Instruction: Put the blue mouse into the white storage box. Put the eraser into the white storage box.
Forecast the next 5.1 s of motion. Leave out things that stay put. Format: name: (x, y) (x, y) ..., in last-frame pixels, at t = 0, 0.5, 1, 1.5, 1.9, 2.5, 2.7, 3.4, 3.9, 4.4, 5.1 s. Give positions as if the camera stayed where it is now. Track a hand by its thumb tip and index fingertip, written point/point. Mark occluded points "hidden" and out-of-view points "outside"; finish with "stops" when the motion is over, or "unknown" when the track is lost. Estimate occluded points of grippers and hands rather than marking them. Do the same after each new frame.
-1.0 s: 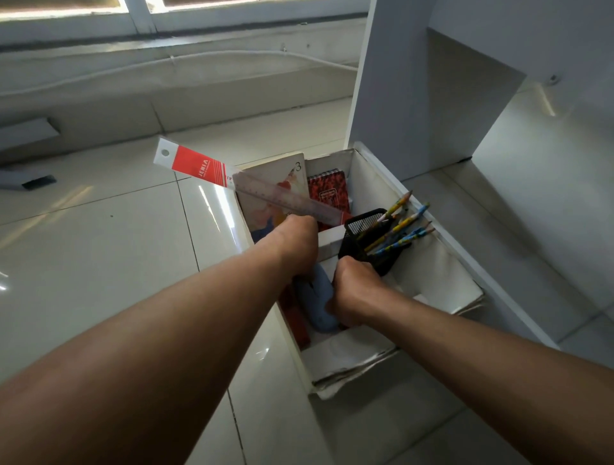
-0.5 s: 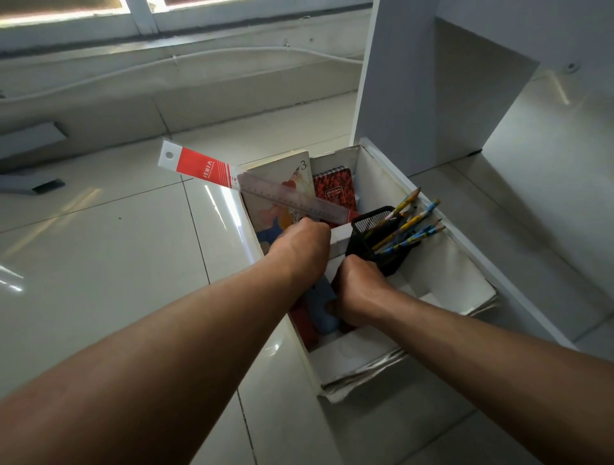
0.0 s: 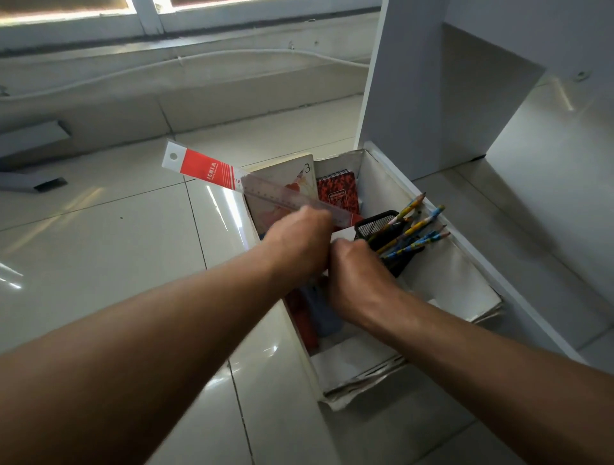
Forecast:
left hand: (319, 243)/(326, 235) (304, 227)/(291, 168) (228, 217)/(191, 148) (5, 260)/outside outside outside outside unknown
right hand: (318, 276)/(321, 263) (286, 230)/(294, 176) (227, 210)/(245, 152) (68, 252)/(106, 157) outside/(3, 263) outside/(114, 457) outside unknown

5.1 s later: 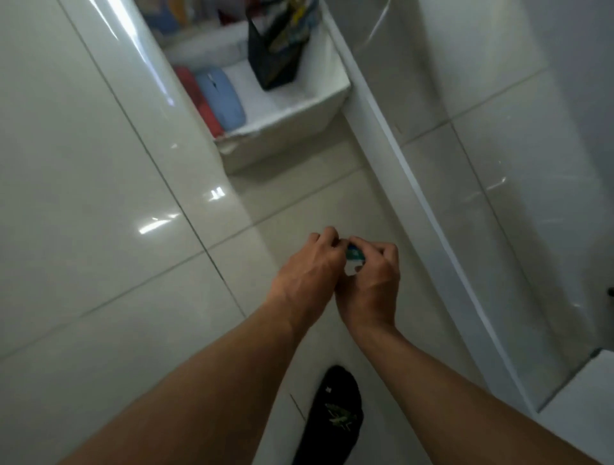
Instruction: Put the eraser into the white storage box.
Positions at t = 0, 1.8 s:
left hand: (337, 263)/(350, 235) (215, 38)/(228, 39)
right hand: (335, 264)/(349, 239) (243, 99)/(245, 96)

